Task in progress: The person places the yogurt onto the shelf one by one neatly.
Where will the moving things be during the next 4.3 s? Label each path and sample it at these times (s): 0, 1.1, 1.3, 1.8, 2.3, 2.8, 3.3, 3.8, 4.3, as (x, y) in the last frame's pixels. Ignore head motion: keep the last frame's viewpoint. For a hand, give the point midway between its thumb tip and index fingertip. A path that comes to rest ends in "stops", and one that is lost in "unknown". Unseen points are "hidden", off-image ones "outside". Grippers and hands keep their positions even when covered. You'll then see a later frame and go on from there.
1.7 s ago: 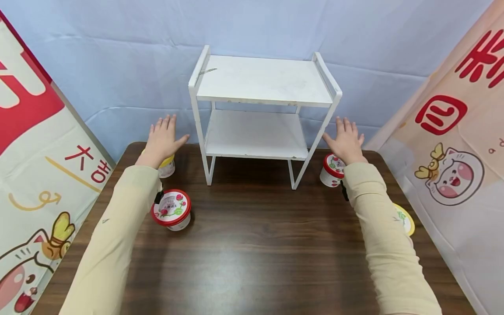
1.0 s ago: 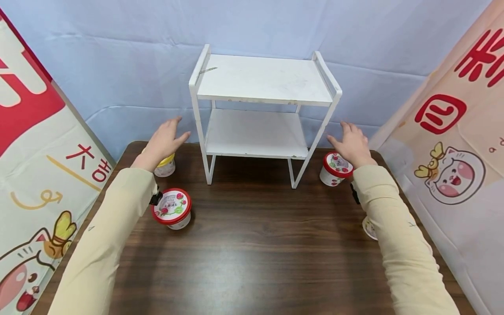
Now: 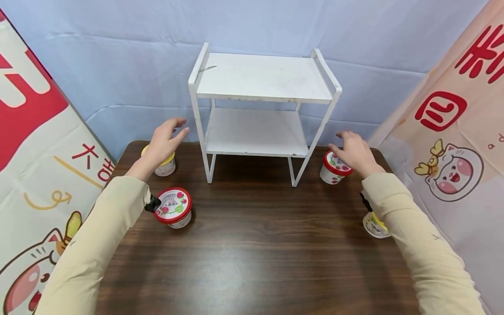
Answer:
left hand: (194, 125) (202, 124) stops
right hand: (339, 141) (327, 155) (326, 158) (326, 164) (328, 167) (332, 170) (338, 173) (343, 173) (352, 172)

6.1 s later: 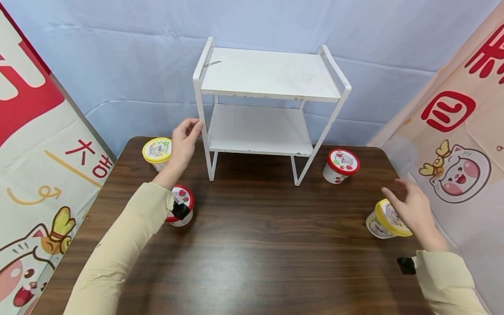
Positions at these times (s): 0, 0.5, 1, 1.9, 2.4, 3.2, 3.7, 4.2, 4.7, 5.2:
right hand: (397, 186) (407, 193) (413, 203) (418, 215) (410, 221) (396, 221) (392, 220) (393, 220) (394, 220) (392, 216)

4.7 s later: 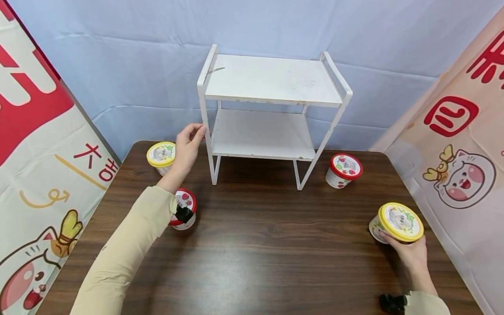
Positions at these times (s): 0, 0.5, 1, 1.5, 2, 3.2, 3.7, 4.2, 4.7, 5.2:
yogurt cup with yellow lid: (396, 224) (395, 220) (390, 216) (384, 213) (378, 210) (360, 204) (352, 203) (346, 202) (339, 200) (334, 198)
right hand: (398, 225) (396, 221) (393, 217) (386, 213) (383, 213) (366, 207) (360, 205) (355, 204) (346, 203) (342, 202)

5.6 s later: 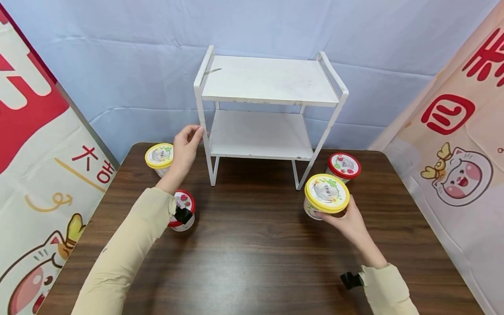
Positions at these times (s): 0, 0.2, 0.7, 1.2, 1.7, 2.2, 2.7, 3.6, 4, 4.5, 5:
yogurt cup with yellow lid: (326, 198) (322, 198) (312, 196) (306, 195) (301, 192) (291, 186) (285, 184) (276, 177) (273, 171) (269, 169) (264, 165)
right hand: (333, 201) (329, 201) (320, 199) (314, 197) (308, 194) (299, 188) (293, 185) (283, 179) (280, 175) (276, 172) (272, 168)

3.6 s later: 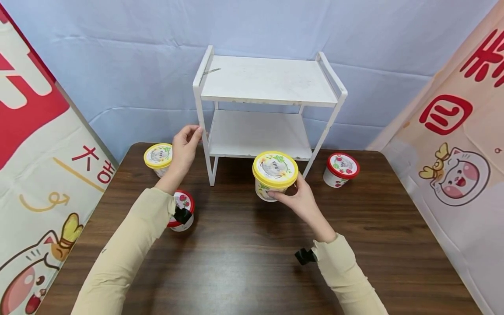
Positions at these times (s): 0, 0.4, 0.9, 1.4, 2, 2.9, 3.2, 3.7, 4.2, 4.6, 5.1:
yogurt cup with yellow lid: (275, 177) (272, 171) (268, 169) (263, 165) (259, 160) (252, 151) (251, 149) (246, 145) (242, 140) (240, 137) (239, 134)
right hand: (282, 179) (280, 175) (275, 172) (271, 168) (266, 164) (259, 154) (258, 152) (254, 148) (250, 143) (248, 140) (246, 137)

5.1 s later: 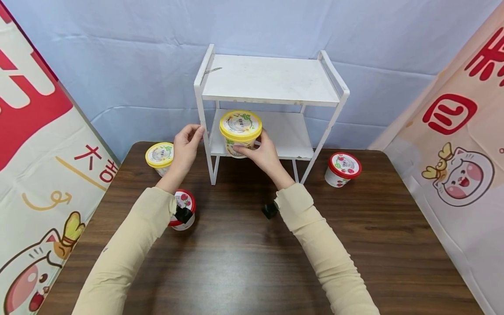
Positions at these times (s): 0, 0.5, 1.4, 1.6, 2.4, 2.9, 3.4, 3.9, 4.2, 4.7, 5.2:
yogurt cup with yellow lid: (240, 134) (237, 131) (235, 128) (235, 127) (233, 124) stops
right hand: (248, 136) (244, 133) (243, 129) (243, 129) (242, 127) (242, 127) (241, 127) (241, 129) (243, 129) (252, 132) (256, 137)

